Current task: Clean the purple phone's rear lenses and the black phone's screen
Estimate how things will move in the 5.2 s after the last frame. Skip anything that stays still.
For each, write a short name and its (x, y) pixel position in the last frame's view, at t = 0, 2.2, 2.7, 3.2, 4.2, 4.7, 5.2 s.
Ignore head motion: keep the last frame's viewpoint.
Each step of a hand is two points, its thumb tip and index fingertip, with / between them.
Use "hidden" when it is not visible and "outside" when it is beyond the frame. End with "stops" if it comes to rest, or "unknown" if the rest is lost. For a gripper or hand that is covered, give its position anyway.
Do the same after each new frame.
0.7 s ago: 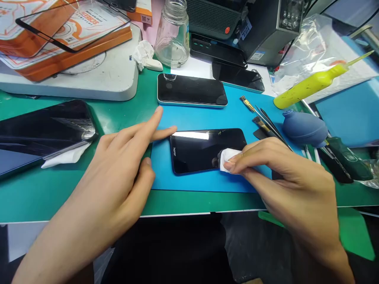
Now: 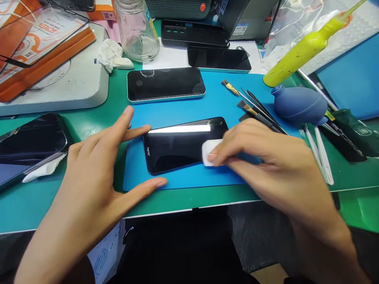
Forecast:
black Honor phone: (187, 145) hidden (173, 155) (175, 157) hidden hidden (178, 157)
white cleaning wipe: (211, 152) hidden hidden (267, 155) (270, 149) (271, 146) (246, 145)

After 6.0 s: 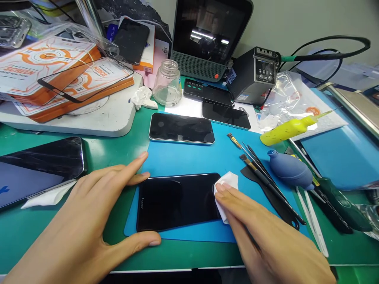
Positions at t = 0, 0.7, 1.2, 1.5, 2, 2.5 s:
black Honor phone: (180, 201) (172, 199) (173, 199) (174, 201) (172, 198) (167, 196)
white cleaning wipe: (226, 193) (198, 179) (209, 178) (207, 181) (169, 183) (153, 184)
left hand: (154, 224)/(137, 155) (155, 223)/(136, 153) (154, 222)/(136, 154) (155, 225)/(136, 155) (153, 221)/(133, 152) (150, 215)/(133, 149)
right hand: (228, 203)/(217, 189) (204, 190)/(191, 180) (209, 187)/(200, 178) (206, 186)/(197, 176) (182, 200)/(169, 186) (163, 202)/(150, 186)

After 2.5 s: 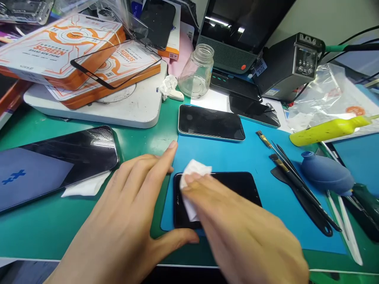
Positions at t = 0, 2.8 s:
white cleaning wipe: (194, 184) (320, 194)
left hand: (194, 217)/(174, 146) (188, 228)/(180, 164)
right hand: (208, 205)/(191, 187) (324, 201)/(319, 194)

